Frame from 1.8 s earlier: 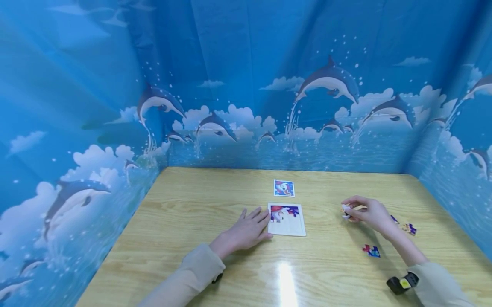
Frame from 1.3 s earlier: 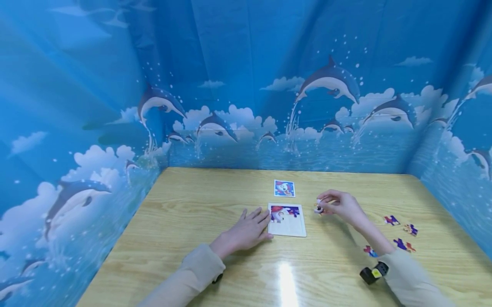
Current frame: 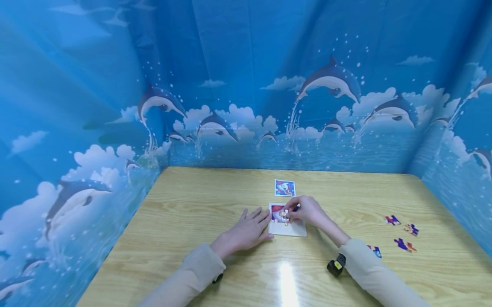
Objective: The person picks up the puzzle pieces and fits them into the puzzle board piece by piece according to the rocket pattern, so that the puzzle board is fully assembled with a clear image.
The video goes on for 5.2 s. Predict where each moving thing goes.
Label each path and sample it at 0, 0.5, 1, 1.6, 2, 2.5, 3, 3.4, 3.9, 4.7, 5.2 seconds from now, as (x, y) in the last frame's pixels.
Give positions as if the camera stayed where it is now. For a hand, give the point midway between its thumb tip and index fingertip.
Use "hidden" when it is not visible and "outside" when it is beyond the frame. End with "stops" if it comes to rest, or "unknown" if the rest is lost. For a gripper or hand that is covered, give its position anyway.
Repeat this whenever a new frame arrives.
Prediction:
red and dark blue puzzle piece: (393, 220) (393, 220) (393, 220) (393, 220) (393, 220) (393, 220) (392, 220) (393, 219) (392, 217) (370, 209) (348, 201)
right hand: (286, 214) (285, 215) (288, 202) (325, 185) (362, 187) (389, 201) (393, 216) (392, 219) (394, 217) (374, 204) (352, 197)

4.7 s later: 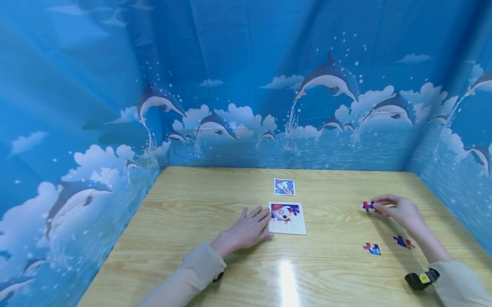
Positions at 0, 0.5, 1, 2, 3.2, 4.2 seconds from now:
red and dark blue puzzle piece: (369, 206) (347, 199) (325, 200) (297, 214) stops
right hand: (373, 202) (351, 195) (328, 197) (298, 214) (293, 216) (291, 216)

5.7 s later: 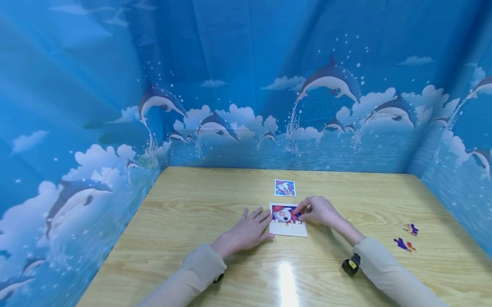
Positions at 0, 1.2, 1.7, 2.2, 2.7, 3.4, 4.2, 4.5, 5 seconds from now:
red and light blue puzzle piece: hidden hidden hidden (370, 250) (370, 250) (372, 249) (373, 249) (370, 250) (347, 225)
right hand: (296, 218) (295, 215) (293, 214) (311, 199) (349, 210) (367, 248) (368, 250) (365, 248) (345, 220)

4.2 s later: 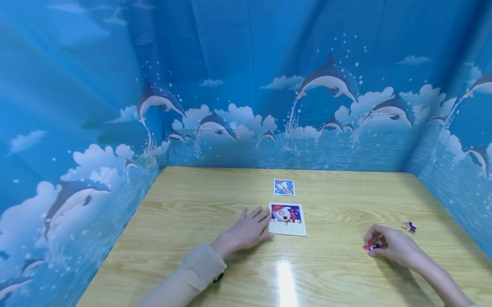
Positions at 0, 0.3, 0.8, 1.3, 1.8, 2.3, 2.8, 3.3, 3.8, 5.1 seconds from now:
red and light blue puzzle piece: (372, 247) (369, 248) (346, 223) (317, 210) (287, 215) (277, 223) stops
right hand: (367, 249) (364, 246) (344, 219) (316, 208) (287, 212) (278, 220) stops

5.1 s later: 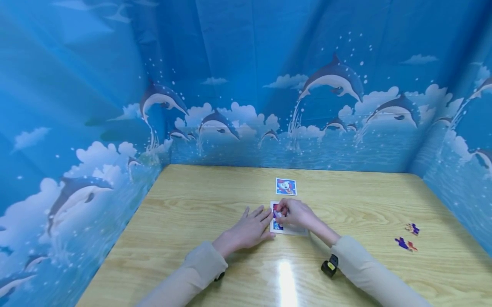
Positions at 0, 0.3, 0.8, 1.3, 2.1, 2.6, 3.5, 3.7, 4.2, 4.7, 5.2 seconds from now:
purple and orange puzzle piece: (406, 244) (406, 244) (406, 244) (406, 244) (406, 244) (406, 244) (406, 242) (403, 241) (388, 227) (361, 214) (330, 208)
right hand: (277, 218) (278, 221) (277, 222) (285, 207) (350, 197) (392, 219) (403, 242) (402, 239) (389, 224) (360, 211) (329, 206)

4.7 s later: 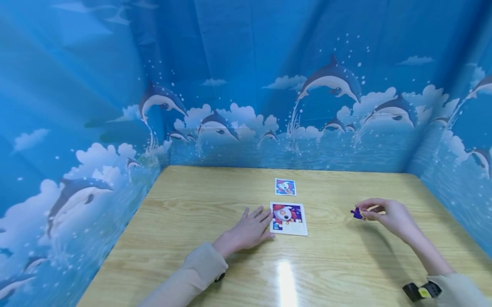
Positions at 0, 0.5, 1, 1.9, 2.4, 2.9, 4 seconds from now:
purple and orange puzzle piece: (360, 213) (329, 208) (298, 216) (288, 225) stops
right hand: (359, 211) (328, 206) (299, 212) (286, 223) (284, 225) (284, 220) (351, 194)

